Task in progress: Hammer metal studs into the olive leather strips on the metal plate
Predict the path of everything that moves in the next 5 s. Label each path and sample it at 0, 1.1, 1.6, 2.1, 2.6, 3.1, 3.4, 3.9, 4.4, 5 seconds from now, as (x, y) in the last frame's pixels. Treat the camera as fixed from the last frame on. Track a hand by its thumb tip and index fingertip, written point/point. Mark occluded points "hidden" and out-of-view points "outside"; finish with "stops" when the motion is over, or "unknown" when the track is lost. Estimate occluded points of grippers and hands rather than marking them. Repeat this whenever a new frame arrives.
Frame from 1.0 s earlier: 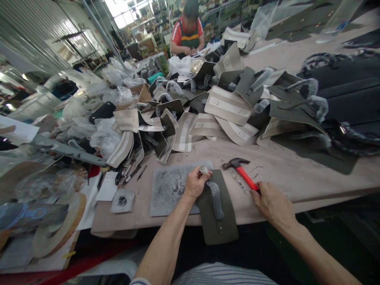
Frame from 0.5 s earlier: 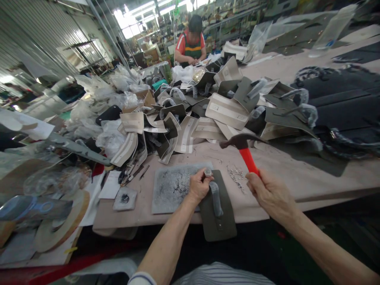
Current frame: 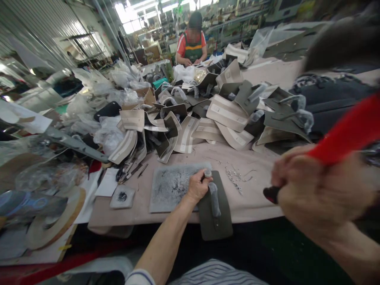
claw hammer with red and black handle: (335, 142) (244, 184) (244, 184) (244, 184) (244, 184) (244, 184) (244, 184) (244, 184) (247, 188) (226, 181)
metal stud-setting punch: (207, 175) (198, 172) (198, 172) (199, 171) (199, 171) (182, 169) (193, 167) (194, 167) (195, 168) (200, 172)
olive leather panel with wrapped handle: (215, 206) (207, 200) (145, 151) hidden hidden hidden hidden hidden hidden hidden
olive leather panel with wrapped handle: (156, 123) (156, 123) (156, 127) (156, 131) (166, 120) (212, 199) (206, 200) stops
left hand: (210, 179)/(212, 177) (207, 174)/(204, 172) unknown
right hand: (255, 178)/(253, 186) (215, 203)/(206, 201) (138, 189)/(126, 189) (155, 141)/(155, 132) (168, 118)/(174, 124) (214, 214)/(214, 216) (205, 227)/(204, 235) (262, 195)/(260, 193) (250, 200)/(253, 200) (227, 187)/(235, 193)

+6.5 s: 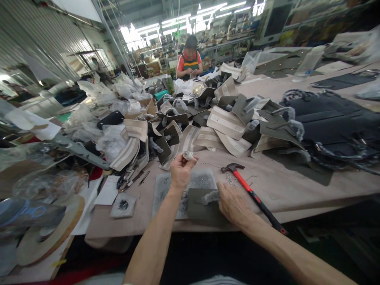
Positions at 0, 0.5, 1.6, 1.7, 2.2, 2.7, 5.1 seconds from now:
metal stud-setting punch: (186, 157) (208, 172) (201, 177) (202, 177) (203, 177) (206, 178) hidden
olive leather panel with wrapped handle: (208, 205) (231, 210) (216, 210) (216, 210) (216, 211) (216, 211) hidden
left hand: (198, 159)/(194, 158) (215, 174)/(212, 171) (209, 179)/(206, 178) (209, 179)/(206, 178) (210, 179)/(208, 179) (210, 183)/(211, 182) (196, 174)/(200, 178)
right hand: (223, 196)/(218, 193) (236, 195)/(238, 188) (241, 193)/(246, 189) (251, 193)/(259, 190) (252, 199)/(255, 200) (241, 192)/(242, 193) (176, 175)/(175, 170)

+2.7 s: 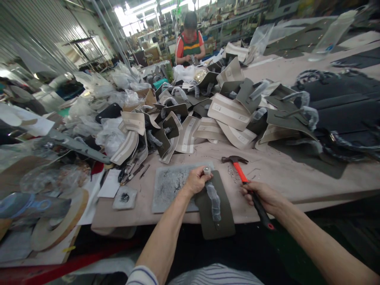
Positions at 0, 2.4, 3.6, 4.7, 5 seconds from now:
claw hammer with red and black handle: (246, 184) (253, 183) stops
metal stud-setting punch: (206, 172) hidden (194, 168) (199, 166) (200, 165)
olive leather panel with wrapped handle: (229, 112) (229, 112) (255, 81) (215, 197) (217, 198)
left hand: (210, 176)/(211, 176) (195, 168)/(199, 171) (201, 169)/(200, 167) (206, 167)/(203, 165) (207, 167)/(206, 167)
right hand: (242, 186)/(243, 187) (173, 169)/(172, 164) (248, 94)/(243, 100) (230, 202)/(227, 198) (254, 192)/(259, 190)

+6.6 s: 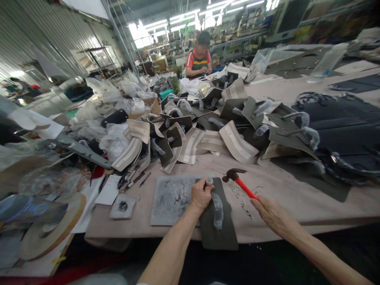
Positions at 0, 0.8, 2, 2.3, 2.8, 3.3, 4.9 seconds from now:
claw hammer with red and black handle: (251, 196) (257, 203) (257, 202) (264, 206) (276, 182) (253, 198) (259, 200)
metal stud-setting punch: (208, 182) (186, 165) (207, 184) (210, 187) (210, 186) (210, 187) (199, 181)
olive leather panel with wrapped handle: (218, 214) (219, 215) (221, 220) (221, 221) (221, 221) (220, 222) hidden
left hand: (211, 185)/(213, 184) (197, 168)/(194, 166) (213, 189)/(213, 185) (214, 191)/(215, 189) (213, 191)/(215, 191) (213, 192)/(215, 191) (204, 181)/(205, 182)

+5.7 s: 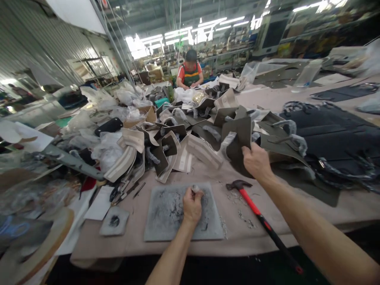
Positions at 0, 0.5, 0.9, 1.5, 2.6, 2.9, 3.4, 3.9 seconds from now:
claw hammer with red and black handle: (256, 211) (256, 211) (256, 211) (252, 205) (294, 190) (249, 210) (256, 212) (256, 212)
metal stud-setting punch: (194, 190) (186, 192) (199, 190) (207, 192) (207, 194) (207, 194) (206, 195) (184, 180)
olive leather panel with wrapped handle: (237, 144) (214, 233) (216, 233) (217, 230) (215, 235) (214, 236) (216, 237) (203, 229)
left hand: (201, 190)/(201, 192) (193, 192)/(191, 190) (207, 193)/(204, 190) (208, 197)/(211, 193) (209, 199)/(211, 198) (209, 200)/(212, 197) (210, 200)/(210, 197) (194, 184)/(191, 180)
right hand: (242, 148)/(242, 151) (220, 221)/(225, 227) (221, 220)/(222, 213) (241, 212)/(245, 205) (273, 202)/(268, 207) (247, 214)/(253, 224) (223, 228)/(207, 216) (219, 214)/(220, 212)

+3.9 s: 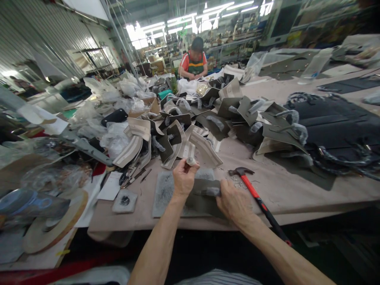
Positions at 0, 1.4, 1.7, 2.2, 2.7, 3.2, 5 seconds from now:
claw hammer with red and black handle: (255, 194) (255, 194) (253, 189) (252, 196) (240, 182) (243, 178) (249, 186)
metal stud-setting punch: (189, 162) (203, 175) (204, 174) (205, 174) (209, 179) (210, 178) hidden
olive leather panel with wrapped handle: (208, 196) (218, 206) (218, 206) (219, 207) (219, 208) (219, 207) (188, 172)
left hand: (199, 165)/(195, 162) (210, 177)/(209, 176) (210, 177)/(209, 176) (211, 178)/(211, 177) (211, 181)/(213, 181) (211, 182)/(215, 181) unknown
right hand: (221, 193)/(221, 191) (208, 197)/(212, 187) (245, 196)/(249, 191) (247, 197)/(249, 196) (240, 183)/(247, 189) (238, 184)/(246, 189) (199, 154)/(198, 157)

